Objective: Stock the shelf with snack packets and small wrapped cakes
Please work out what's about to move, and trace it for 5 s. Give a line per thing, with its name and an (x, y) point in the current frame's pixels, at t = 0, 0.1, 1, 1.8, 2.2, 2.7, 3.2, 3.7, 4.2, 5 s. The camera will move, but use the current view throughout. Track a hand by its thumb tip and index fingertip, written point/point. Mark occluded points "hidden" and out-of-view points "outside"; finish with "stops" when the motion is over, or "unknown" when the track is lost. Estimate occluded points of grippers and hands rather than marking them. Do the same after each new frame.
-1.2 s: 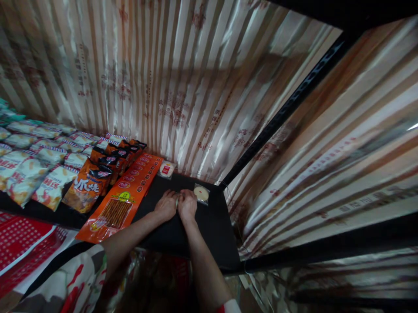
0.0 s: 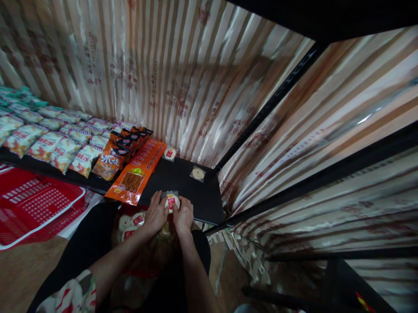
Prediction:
round wrapped cake with red label: (172, 203) (172, 203) (171, 204) (169, 192) (168, 186) (168, 176) (169, 170) (169, 163) (170, 160) (170, 156)
left hand: (165, 206)/(167, 198) (165, 207)/(166, 197) (164, 206)/(163, 196) (161, 195)/(162, 186) (161, 190)/(161, 182) (162, 180)/(162, 174) (163, 173)/(163, 167) (166, 169)/(167, 164) (167, 168)/(168, 162) (167, 165)/(169, 159)
right hand: (176, 204)/(179, 198) (176, 204)/(181, 198) (177, 204)/(176, 202) (173, 196)/(173, 193) (173, 190)/(173, 187) (172, 180)/(172, 178) (174, 172)/(173, 170) (174, 167)/(173, 164) (174, 163)/(174, 161) (174, 159)/(174, 157)

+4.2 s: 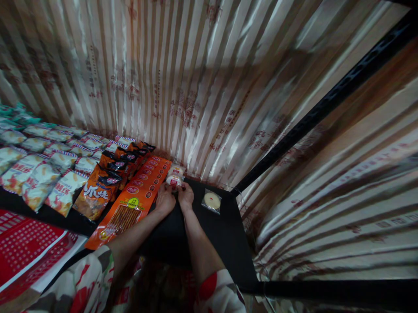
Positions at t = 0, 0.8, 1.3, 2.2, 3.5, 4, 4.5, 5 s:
right hand: (180, 187)/(179, 184) (180, 182)/(180, 178) (179, 180)/(180, 177) (180, 180)/(181, 178) (176, 280)/(173, 266) (168, 306)/(166, 288) unknown

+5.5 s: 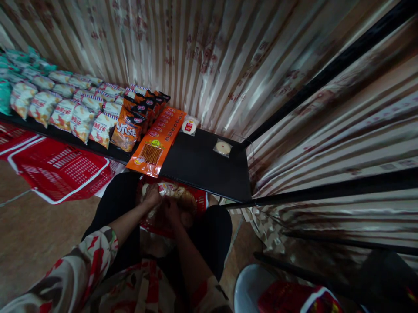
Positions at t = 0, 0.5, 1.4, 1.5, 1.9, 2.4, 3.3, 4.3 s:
round wrapped cake with red label: (156, 203) (159, 203) (163, 205) (163, 205) (166, 206) (172, 202) (180, 187) (187, 164)
left hand: (158, 195)/(159, 189) (156, 199)/(156, 196) (158, 199)/(160, 195) (158, 199)/(160, 196) (161, 199)/(163, 195) (165, 194)/(166, 191) (172, 187)/(172, 180) (177, 169)/(178, 161)
right hand: (166, 202)/(163, 197) (165, 203)/(163, 199) (174, 200)/(172, 198) (174, 201)/(172, 198) (178, 202)/(177, 198) (179, 203)/(177, 200) (184, 190)/(186, 182) (191, 167)/(193, 162)

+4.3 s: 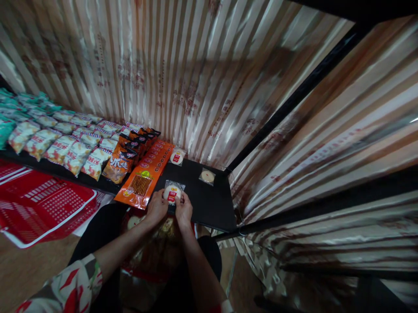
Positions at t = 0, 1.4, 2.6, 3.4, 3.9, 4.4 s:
round wrapped cake with red label: (172, 194) (175, 170) (175, 161) stops
left hand: (164, 199)/(165, 191) (174, 182)/(174, 174) (174, 173)/(174, 166) stops
right hand: (177, 197)/(179, 191) (179, 173)/(181, 170) (179, 165)/(180, 162) (180, 164)/(182, 161) stops

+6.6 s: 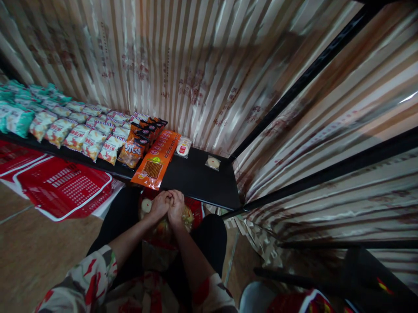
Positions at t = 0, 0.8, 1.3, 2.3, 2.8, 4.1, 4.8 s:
round wrapped cake with red label: hidden hidden (158, 218) (166, 220) (171, 212) (182, 181) (181, 176)
left hand: (166, 199)/(172, 198) (156, 231)/(157, 224) (153, 222)/(157, 221) (164, 221)/(162, 214) (167, 210)/(165, 206) (175, 181)/(175, 177) (174, 180)/(174, 173)
right hand: (173, 199)/(168, 192) (159, 222)/(159, 217) (163, 215)/(160, 213) (175, 213)/(173, 210) (180, 206)/(180, 203) (188, 185)/(187, 183) (187, 180)/(186, 180)

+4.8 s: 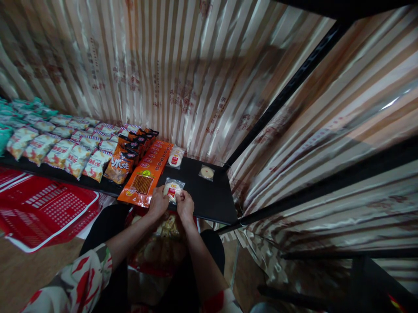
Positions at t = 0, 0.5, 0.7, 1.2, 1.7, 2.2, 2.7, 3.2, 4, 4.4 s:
round wrapped cake with red label: (172, 190) (172, 186) (172, 184) (172, 178) (173, 173) (174, 169) (174, 165) stops
left hand: (164, 195)/(165, 187) (166, 192)/(166, 183) (167, 192)/(168, 184) (170, 187)/(171, 181) (172, 183)/(173, 175) (173, 180)/(173, 172) (173, 177)/(173, 169) stops
right hand: (178, 195)/(177, 194) (178, 190)/(177, 188) (177, 187)/(177, 186) (177, 181)/(177, 180) (178, 176)/(178, 175) (178, 172)/(178, 170) (179, 169)/(180, 166) stops

